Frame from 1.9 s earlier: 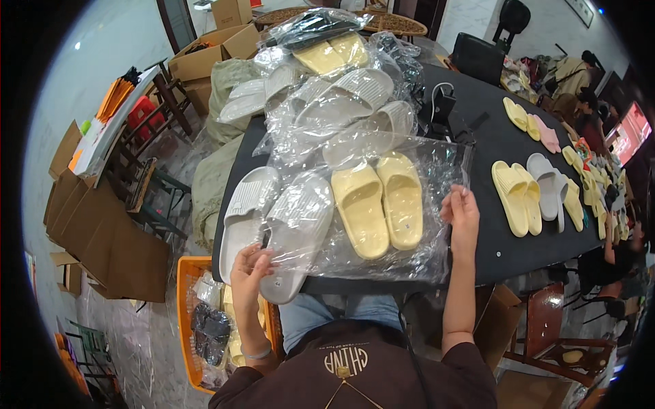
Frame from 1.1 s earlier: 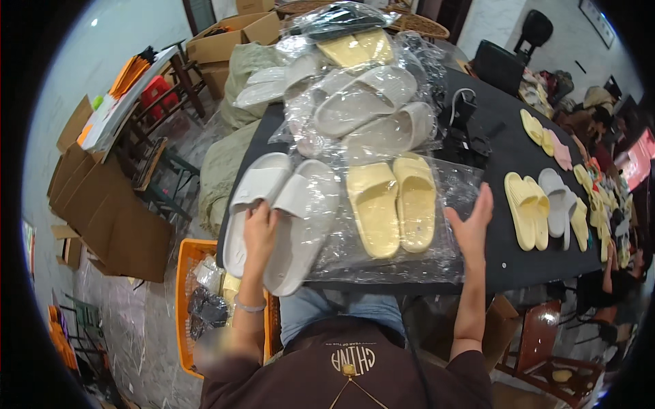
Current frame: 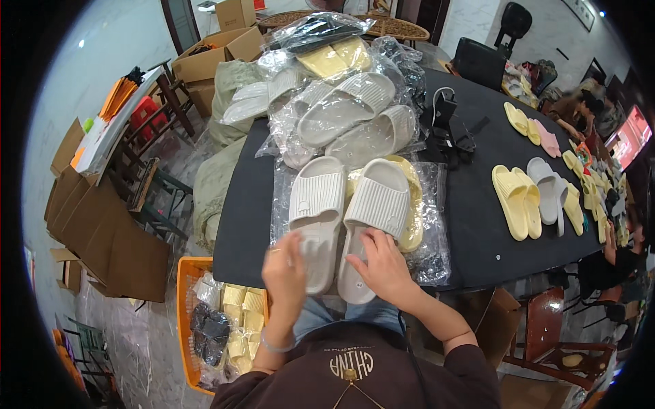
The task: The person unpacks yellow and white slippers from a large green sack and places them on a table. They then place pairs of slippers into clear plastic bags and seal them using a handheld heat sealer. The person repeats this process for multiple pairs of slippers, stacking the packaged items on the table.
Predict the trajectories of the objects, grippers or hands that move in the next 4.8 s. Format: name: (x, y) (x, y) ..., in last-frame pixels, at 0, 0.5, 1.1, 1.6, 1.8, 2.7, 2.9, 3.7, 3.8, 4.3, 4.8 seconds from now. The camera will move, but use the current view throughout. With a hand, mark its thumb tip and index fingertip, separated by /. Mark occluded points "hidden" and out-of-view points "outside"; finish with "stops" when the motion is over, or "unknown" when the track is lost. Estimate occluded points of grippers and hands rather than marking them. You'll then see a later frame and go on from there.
pair of white slippers: (346, 225) (352, 224) (380, 217) (484, 228) (485, 237) (521, 207) stops
pair of yellow slippers: (411, 210) (411, 210) (411, 210) (411, 210) (411, 210) (411, 210) (411, 210) (373, 207) (387, 208) (441, 194) (514, 145)
left hand: (302, 246)/(298, 233) (298, 274)/(286, 251) (289, 216)/(277, 205) (294, 221)/(286, 208) unknown
right hand: (348, 259)/(365, 230) (342, 228)/(358, 218) (377, 227)/(381, 214) (499, 218)/(499, 227) (493, 228)/(495, 229) (499, 193)/(506, 185) (453, 196)/(454, 187) (378, 199)/(393, 198) (395, 198)/(403, 192) (441, 186)/(446, 177) (511, 133)/(518, 129)

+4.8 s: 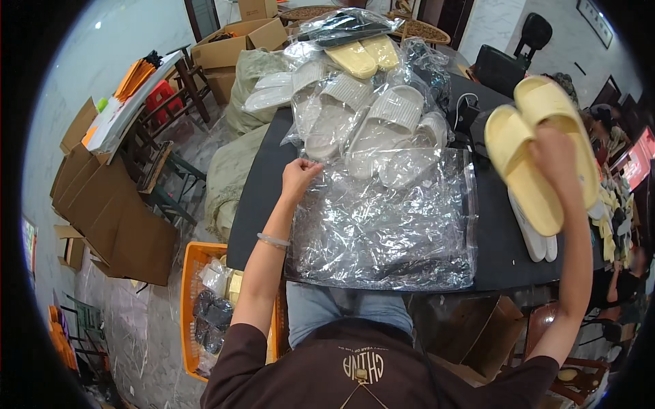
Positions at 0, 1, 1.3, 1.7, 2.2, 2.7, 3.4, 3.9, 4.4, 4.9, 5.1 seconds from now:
pair of yellow slippers: (542, 153) (384, 243) (383, 243) (380, 255) (364, 249) (375, 250) (409, 237) (406, 222) stops
stack of clear plastic bags: (379, 225) (373, 216) (374, 215) (364, 227) stops
left hand: (321, 166)/(311, 169) (309, 163)/(294, 164) (310, 170)/(297, 181) (294, 198)/(278, 197) (315, 236)/(305, 210) (309, 234)/(303, 209) (306, 231)/(299, 210) (307, 209)/(295, 184) (300, 196)/(285, 176) (290, 190)/(277, 174) (293, 190)/(283, 172)
right hand: (532, 143)/(539, 140) (380, 239)/(387, 229) (378, 242)/(383, 227) (378, 257)/(381, 246) (361, 250)/(368, 241) (365, 252)/(370, 245) (398, 237)/(399, 225) (385, 219)/(392, 213) (388, 216)/(398, 207) stops

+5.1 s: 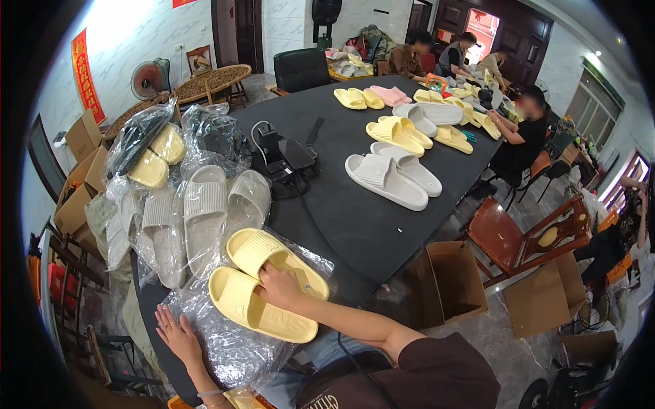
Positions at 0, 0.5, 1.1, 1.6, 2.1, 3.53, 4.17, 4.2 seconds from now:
pair of yellow slippers: (268, 284) (269, 284) (227, 324) (249, 298) (305, 210) (396, 155) stops
left hand: (182, 318)/(165, 308) (184, 317)/(168, 306) (195, 321)/(178, 304) (198, 316)/(177, 304) (193, 320)/(175, 308) (203, 318)/(179, 304) unknown
right hand: (257, 288)/(257, 270) (259, 287)/(259, 271) (224, 327)/(225, 317) (248, 299)/(248, 288) (317, 206)/(320, 195) unknown

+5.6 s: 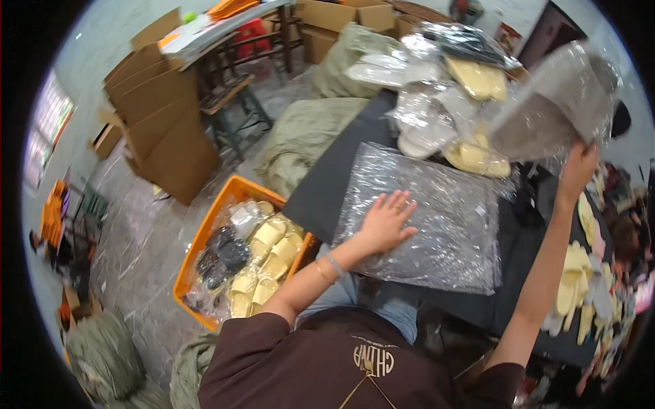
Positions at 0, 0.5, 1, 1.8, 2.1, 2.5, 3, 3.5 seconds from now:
bagged pair of light grey slippers: (555, 107) (424, 212) (410, 211) (419, 216) (424, 207) (455, 214) stops
left hand: (414, 229)/(412, 201) (387, 199)/(386, 181) (346, 201)/(349, 183) (384, 259)/(374, 232) (387, 254)/(374, 231) (391, 276)/(375, 237) (372, 264)/(385, 252) (344, 251)/(358, 244)
right hand: (579, 136)/(584, 132) (429, 203)/(433, 204) (416, 197)/(428, 197) (438, 201)/(449, 189) (443, 193)/(452, 181) (473, 200)/(485, 191) (473, 205)/(480, 198) (474, 208)/(479, 210)

